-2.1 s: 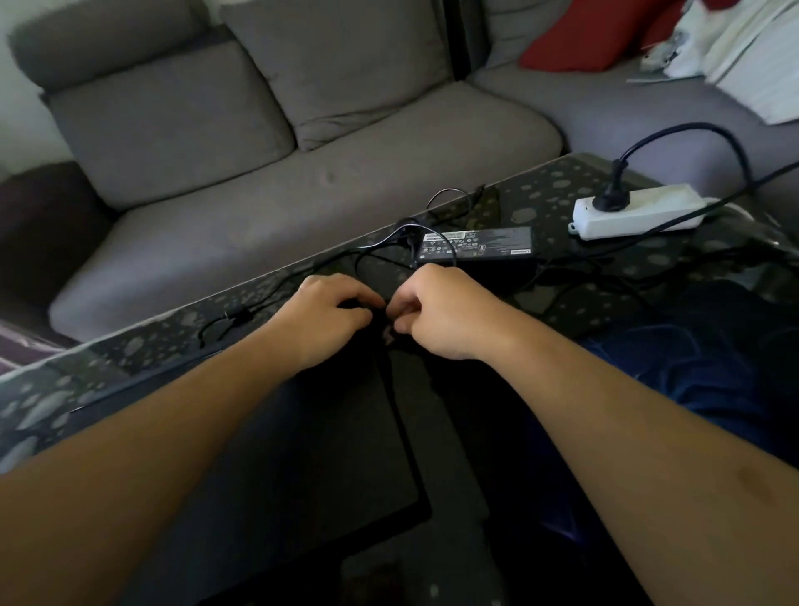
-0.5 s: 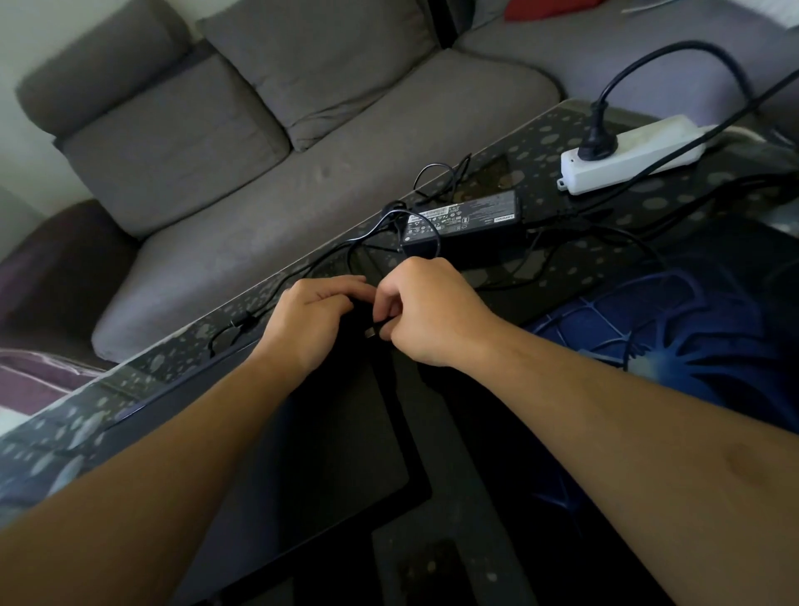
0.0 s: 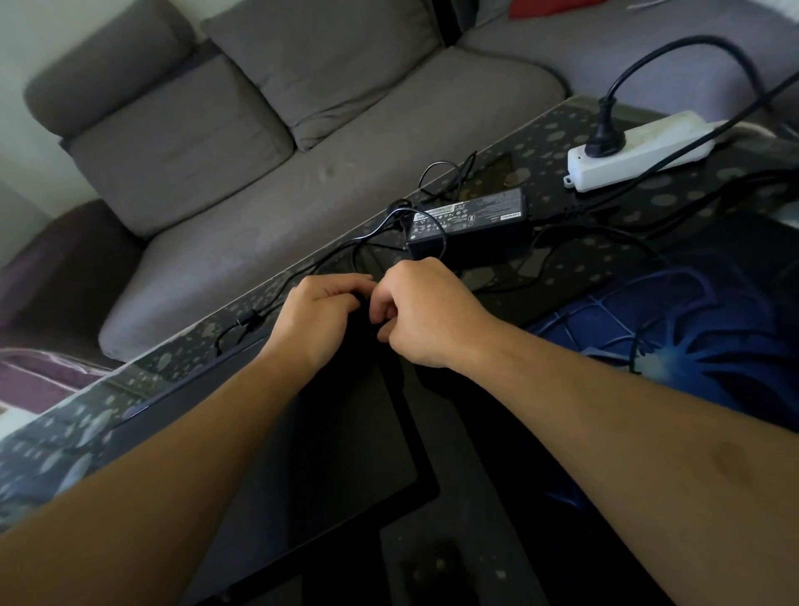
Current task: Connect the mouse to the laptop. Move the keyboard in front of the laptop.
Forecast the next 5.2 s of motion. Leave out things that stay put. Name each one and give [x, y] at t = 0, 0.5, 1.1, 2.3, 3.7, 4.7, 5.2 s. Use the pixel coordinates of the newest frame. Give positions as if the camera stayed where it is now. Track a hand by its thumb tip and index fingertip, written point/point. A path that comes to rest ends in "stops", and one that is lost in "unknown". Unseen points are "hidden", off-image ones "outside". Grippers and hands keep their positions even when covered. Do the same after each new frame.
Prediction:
black laptop: [281, 444] [289, 443] [242, 437] stops
black mouse cable with USB plug: [376, 330] [376, 328] hidden hidden [260, 447] stops
left hand: [348, 306]/[388, 289] [350, 309]/[388, 294] [208, 443]/[241, 390] outside outside outside outside
right hand: [387, 330]/[368, 322] [387, 330]/[368, 320] [289, 352]/[239, 377] outside outside outside outside

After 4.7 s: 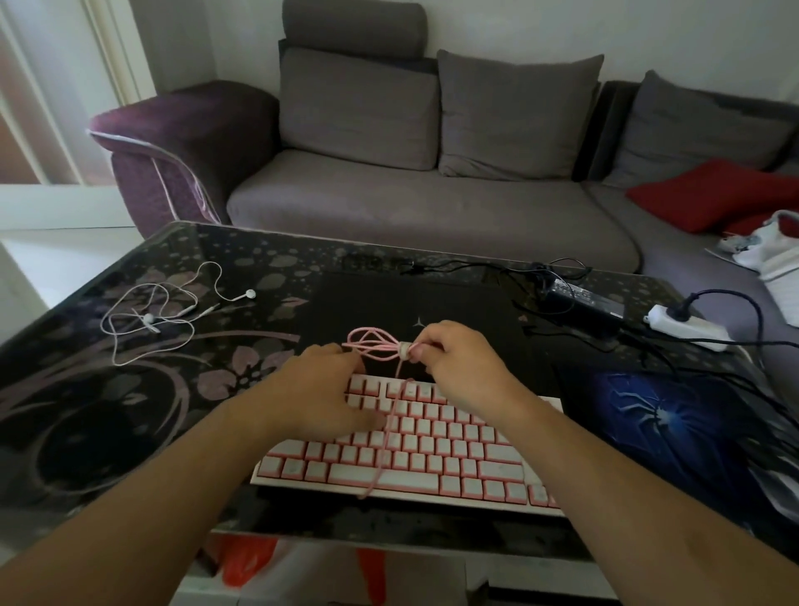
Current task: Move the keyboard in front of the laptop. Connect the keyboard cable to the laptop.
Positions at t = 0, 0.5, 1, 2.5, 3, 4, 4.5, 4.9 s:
white and pink keyboard: [412, 444] [412, 444] [416, 447] [448, 407] [432, 469] [412, 459] stops
bundled pink keyboard cable: [399, 350] [358, 327] [347, 327] [227, 228] [191, 270] [247, 265] [267, 271] [216, 265]
left hand: [386, 415]/[369, 376] [375, 343]/[377, 351] [347, 345]/[358, 353] [244, 240]/[273, 246] [228, 276]/[238, 263] [275, 283]/[285, 264] [244, 294]/[262, 276] [243, 257]/[247, 285]
right hand: [410, 345]/[401, 351] [370, 335]/[362, 319] [429, 517]/[425, 354] [469, 498]/[476, 338] [461, 551]/[429, 390] [374, 357]/[373, 329] [282, 261]/[276, 271] [215, 318]/[203, 306]

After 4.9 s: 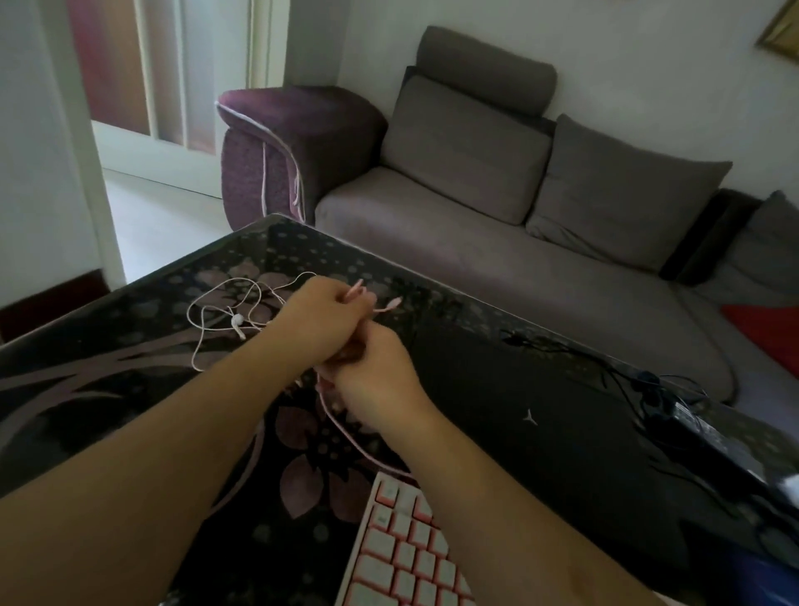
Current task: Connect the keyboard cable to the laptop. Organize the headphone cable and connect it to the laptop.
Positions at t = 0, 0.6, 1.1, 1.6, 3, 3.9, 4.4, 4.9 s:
bundled pink keyboard cable: [356, 300] [345, 339] [309, 337] [301, 345] [316, 347] [503, 415] stops
white wired earphones: [237, 315] [237, 315] [237, 315] [237, 315] [237, 315] [237, 315] [262, 308] [404, 332]
left hand: [375, 292]/[368, 324] [335, 337]/[357, 294] [400, 349]/[404, 347] [402, 341]/[404, 336] [399, 344]/[408, 339] [319, 352]/[337, 352] [231, 328]/[242, 323] [434, 301]/[442, 312]
right hand: [325, 354]/[317, 337] [390, 352]/[378, 350] [432, 372]/[436, 342] [434, 383]/[434, 353] [428, 381]/[433, 354] [434, 408]/[445, 362] [459, 439]/[457, 402] [448, 410]/[472, 331]

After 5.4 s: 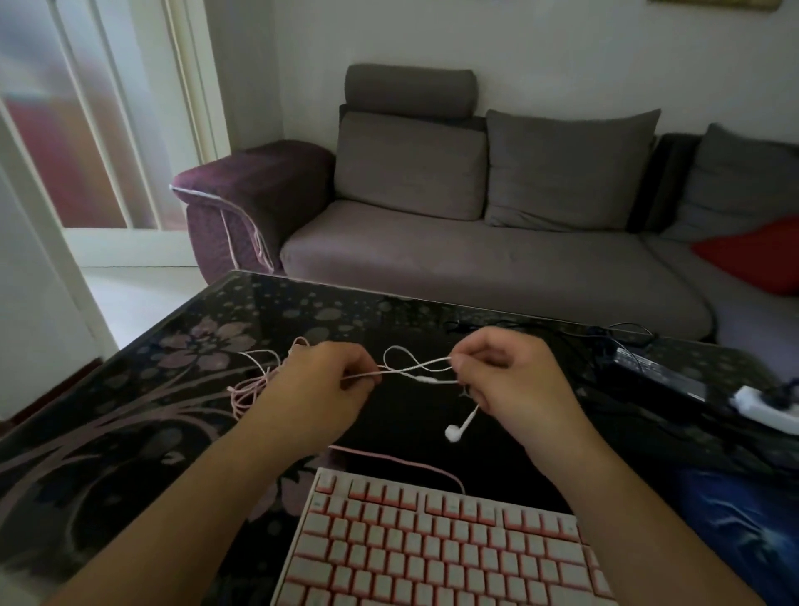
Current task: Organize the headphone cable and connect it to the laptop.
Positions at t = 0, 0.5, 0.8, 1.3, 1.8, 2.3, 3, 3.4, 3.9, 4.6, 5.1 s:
white wired earphones: [418, 371] [456, 321] [453, 320] [469, 314] [474, 415] [458, 423] [453, 399] [446, 519] [389, 454] [353, 389] [334, 455]
left hand: [375, 381]/[389, 369] [374, 301]/[376, 349] [338, 301]/[342, 330] [320, 300]/[316, 326] [436, 366]/[445, 388] [451, 432]/[451, 453] [360, 366]/[369, 378] [367, 374]/[367, 347] [372, 385]/[391, 391] [310, 373]/[324, 374] [339, 349]/[322, 379]
right hand: [447, 358]/[441, 357] [555, 337]/[540, 360] [578, 333]/[578, 371] [647, 333]/[652, 356] [505, 424]/[500, 330] [451, 436]/[431, 434] [557, 435]/[592, 498] [518, 418]/[503, 403] [408, 432]/[390, 421] [388, 399]/[371, 411] [320, 368]/[325, 365]

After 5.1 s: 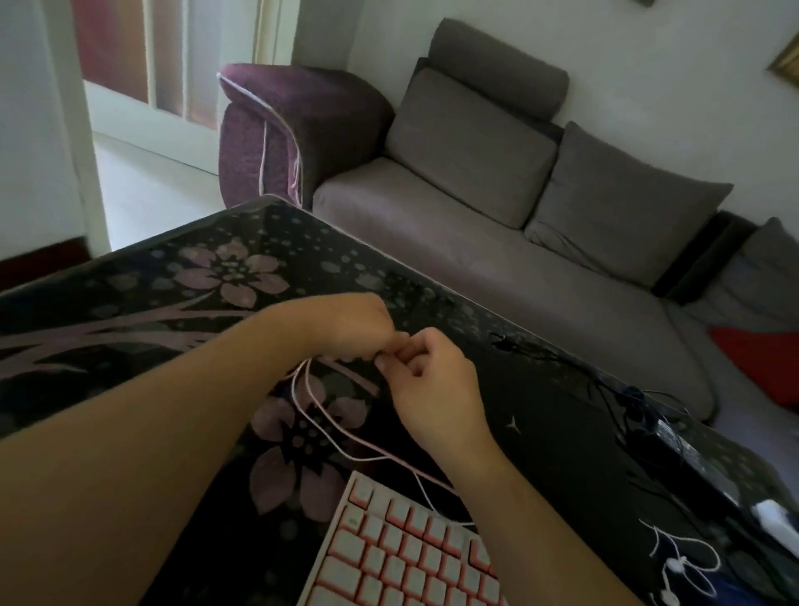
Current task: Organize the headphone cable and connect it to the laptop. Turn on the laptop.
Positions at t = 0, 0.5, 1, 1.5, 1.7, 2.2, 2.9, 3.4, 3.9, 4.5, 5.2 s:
white wired earphones: [368, 456] [354, 447] [371, 452] [375, 455] [375, 459] [397, 465] [591, 598] stops
left hand: [405, 336]/[376, 364] [370, 330]/[376, 332] [382, 345]/[375, 339] [380, 336]/[382, 330] [374, 345]/[381, 331] [385, 349]/[391, 332] [397, 356]/[397, 329] [442, 435]/[461, 399] [416, 475]/[393, 414] [421, 483]/[386, 408] [419, 437]/[385, 436]
right hand: [382, 352]/[391, 351] [411, 363]/[409, 343] [421, 374]/[416, 352] [419, 373]/[417, 352] [420, 373]/[418, 354] [413, 374]/[415, 354] [410, 372]/[412, 347] [547, 490]/[576, 455] [628, 592]/[649, 532] [548, 534]/[563, 452] [565, 522]/[566, 473]

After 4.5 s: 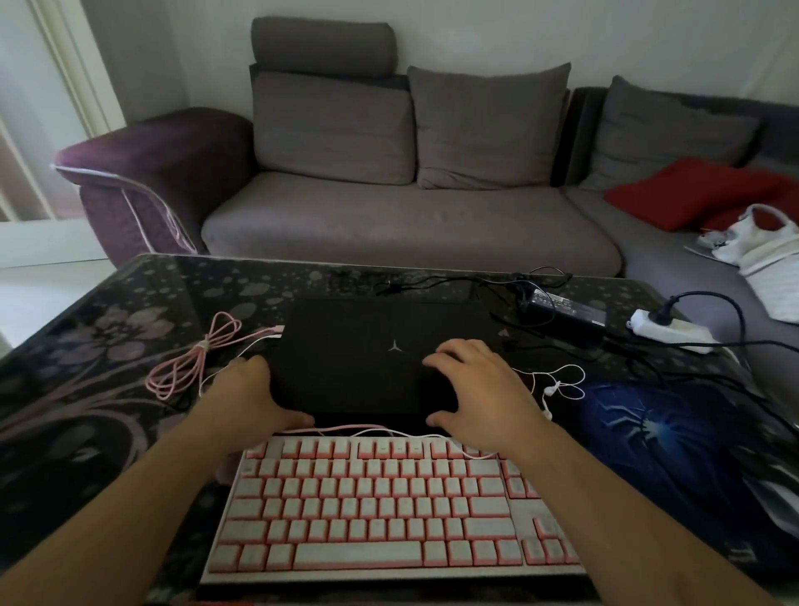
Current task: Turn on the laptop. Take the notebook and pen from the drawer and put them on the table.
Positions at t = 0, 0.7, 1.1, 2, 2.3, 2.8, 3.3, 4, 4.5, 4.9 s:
black laptop: [390, 356] [385, 345] [390, 346] [395, 356] [390, 332] [392, 317] [395, 309] [393, 307] [385, 305] [385, 305]
left hand: [314, 422]/[276, 381] [296, 389]/[266, 400] [295, 394]/[285, 401] [398, 412]/[383, 420] [392, 401]/[380, 410] [391, 400]/[379, 410] [389, 406]/[375, 413] [391, 397]/[377, 408] [429, 374]/[437, 372] [625, 538]/[638, 538]
right hand: [422, 412]/[417, 348] [424, 396]/[411, 361] [429, 381]/[411, 361] [433, 327]/[421, 306] [434, 244]/[425, 239] [436, 246]/[424, 175] [421, 234]/[420, 156] [420, 239]/[419, 159] [493, 309]/[469, 274] [679, 516]/[647, 506]

